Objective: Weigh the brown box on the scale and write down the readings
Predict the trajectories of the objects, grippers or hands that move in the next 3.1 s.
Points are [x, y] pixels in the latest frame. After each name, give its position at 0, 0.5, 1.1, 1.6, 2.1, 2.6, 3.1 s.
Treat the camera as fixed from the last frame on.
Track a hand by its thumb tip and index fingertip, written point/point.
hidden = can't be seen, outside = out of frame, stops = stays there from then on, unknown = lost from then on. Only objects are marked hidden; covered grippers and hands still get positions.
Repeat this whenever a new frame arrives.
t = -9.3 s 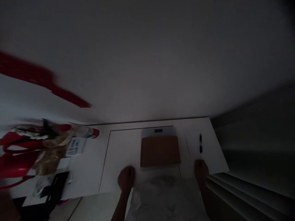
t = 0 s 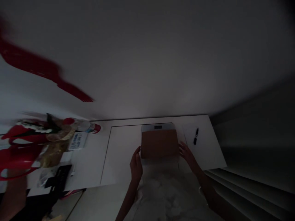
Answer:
left hand: [136, 155]/[138, 148] [134, 162]/[133, 166] stops
right hand: [182, 148]/[179, 143] [192, 151]/[193, 152] stops

